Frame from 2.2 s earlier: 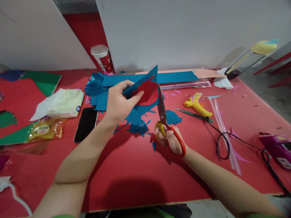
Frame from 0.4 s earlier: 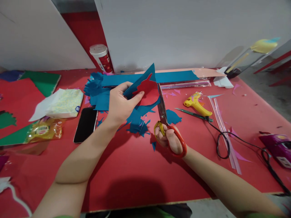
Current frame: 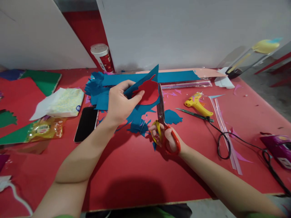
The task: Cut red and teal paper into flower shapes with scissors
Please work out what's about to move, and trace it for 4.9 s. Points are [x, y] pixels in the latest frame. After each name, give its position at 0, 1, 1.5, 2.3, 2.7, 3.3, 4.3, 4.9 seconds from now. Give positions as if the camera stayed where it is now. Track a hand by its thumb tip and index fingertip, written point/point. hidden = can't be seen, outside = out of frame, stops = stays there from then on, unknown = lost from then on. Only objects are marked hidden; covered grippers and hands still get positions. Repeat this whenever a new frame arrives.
red flower template on teal paper: [147, 90] [146, 90] [148, 93] [150, 95] [150, 96] [151, 97] stops
left hand: [143, 92]/[140, 93] [141, 91]/[138, 90] [143, 94]/[140, 93] [145, 97]/[143, 94] [145, 97]/[144, 94] [147, 98]/[146, 96] [150, 98]/[147, 92] [152, 99]/[150, 95]
right hand: [168, 129]/[149, 130] [175, 134]/[148, 125] [174, 133]/[150, 125] [177, 131]/[149, 127] [179, 130]/[149, 127] [181, 130]/[155, 137] [182, 129]/[159, 135] [183, 129]/[161, 134]

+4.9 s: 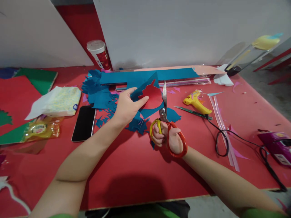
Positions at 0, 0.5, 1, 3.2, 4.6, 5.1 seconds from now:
scissors with red and yellow handles: [165, 119] [165, 119] [165, 119] [161, 118] [158, 118] [156, 121]
red flower template on teal paper: [151, 95] [152, 96] [151, 96] [144, 101] [135, 92] [135, 91]
left hand: [149, 97]/[148, 93] [150, 98]/[145, 92] [150, 98]/[145, 91] [142, 102]/[140, 90] [130, 95]/[128, 79] [133, 93]/[131, 79]
right hand: [181, 128]/[159, 133] [179, 127]/[159, 132] [177, 125]/[159, 132] [160, 126]/[151, 122] [158, 133]/[150, 120] [157, 132]/[149, 128]

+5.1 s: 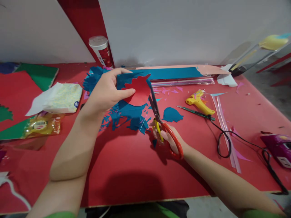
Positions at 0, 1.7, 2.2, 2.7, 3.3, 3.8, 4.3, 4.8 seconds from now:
scissors with red and yellow handles: [159, 120] hidden [183, 115] [166, 121] [166, 122] stops
red flower template on teal paper: [138, 89] [156, 121] [156, 119] [148, 93] [148, 94] [146, 92] stops
left hand: [136, 91]/[134, 77] [158, 120]/[160, 117] [158, 117]/[154, 118] [152, 92]/[151, 83] [150, 93]/[151, 86] [146, 92]/[148, 81] stops

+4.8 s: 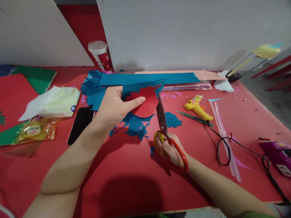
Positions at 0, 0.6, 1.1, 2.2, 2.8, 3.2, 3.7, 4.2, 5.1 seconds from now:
scissors with red and yellow handles: [164, 130] [166, 130] [166, 130] [162, 130] [162, 131] [162, 132] [162, 132] [158, 131] [156, 127]
red flower template on teal paper: [145, 99] [148, 100] [150, 100] [140, 100] [141, 99] [140, 99] [140, 100] [140, 99] [137, 95]
left hand: [145, 98]/[147, 89] [149, 99]/[148, 95] [150, 99]/[149, 94] [141, 98]/[139, 96] [142, 98]/[140, 96] [143, 99]/[141, 94] [143, 99]/[141, 94] [141, 98]/[139, 94] [139, 95]/[138, 89]
right hand: [163, 141]/[164, 151] [165, 139]/[164, 151] [164, 138]/[163, 150] [160, 139]/[162, 150] [160, 140]/[163, 154] [164, 141]/[163, 155] [171, 140]/[165, 156] [158, 142]/[153, 149] [159, 141]/[147, 137]

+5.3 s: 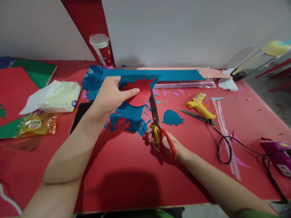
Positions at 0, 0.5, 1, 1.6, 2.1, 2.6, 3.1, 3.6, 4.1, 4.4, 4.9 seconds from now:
scissors with red and yellow handles: [157, 124] [159, 123] [161, 123] [161, 124] [162, 124] [161, 124] [162, 125] [164, 124] [163, 124] stops
red flower template on teal paper: [139, 90] [139, 90] [139, 91] [142, 95] [143, 96] [144, 97] [145, 97] [149, 97] [146, 96] [144, 96] [142, 95]
left hand: [141, 89]/[140, 84] [141, 90]/[140, 84] [141, 92]/[140, 87] [144, 95]/[140, 91] [146, 97]/[143, 93] [147, 98]/[146, 92] [147, 98]/[146, 92] [153, 98]/[150, 93] [150, 96]/[147, 91] [148, 96]/[145, 90] [146, 95]/[144, 90]
right hand: [163, 138]/[148, 133] [167, 140]/[150, 132] [170, 130]/[152, 135] [167, 132]/[158, 143] [168, 132]/[160, 145] [169, 132]/[160, 144] [169, 132]/[159, 144] [171, 132]/[162, 145] [168, 131]/[163, 144] stops

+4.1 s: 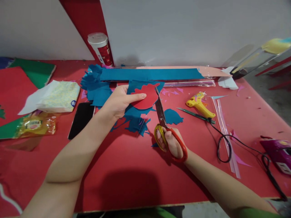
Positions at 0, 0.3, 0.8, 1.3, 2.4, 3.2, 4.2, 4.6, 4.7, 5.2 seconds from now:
red flower template on teal paper: [145, 96] [143, 96] [141, 94] [143, 95] [143, 95] [141, 95] [141, 94] [141, 94] [140, 95] [138, 95]
left hand: [149, 96]/[146, 91] [147, 96]/[144, 90] [146, 94]/[144, 89] [146, 95]/[144, 90] [148, 96]/[145, 93] [145, 94]/[143, 89] [145, 94]/[143, 90] [146, 94]/[143, 91] [144, 95]/[142, 91] [143, 96]/[141, 90]
right hand: [168, 131]/[162, 143] [167, 131]/[161, 142] [166, 131]/[161, 142] [166, 132]/[162, 145] [167, 132]/[163, 145] [165, 131]/[163, 143] [166, 132]/[165, 146] [167, 133]/[165, 148] [168, 133]/[165, 148] [168, 135]/[167, 150]

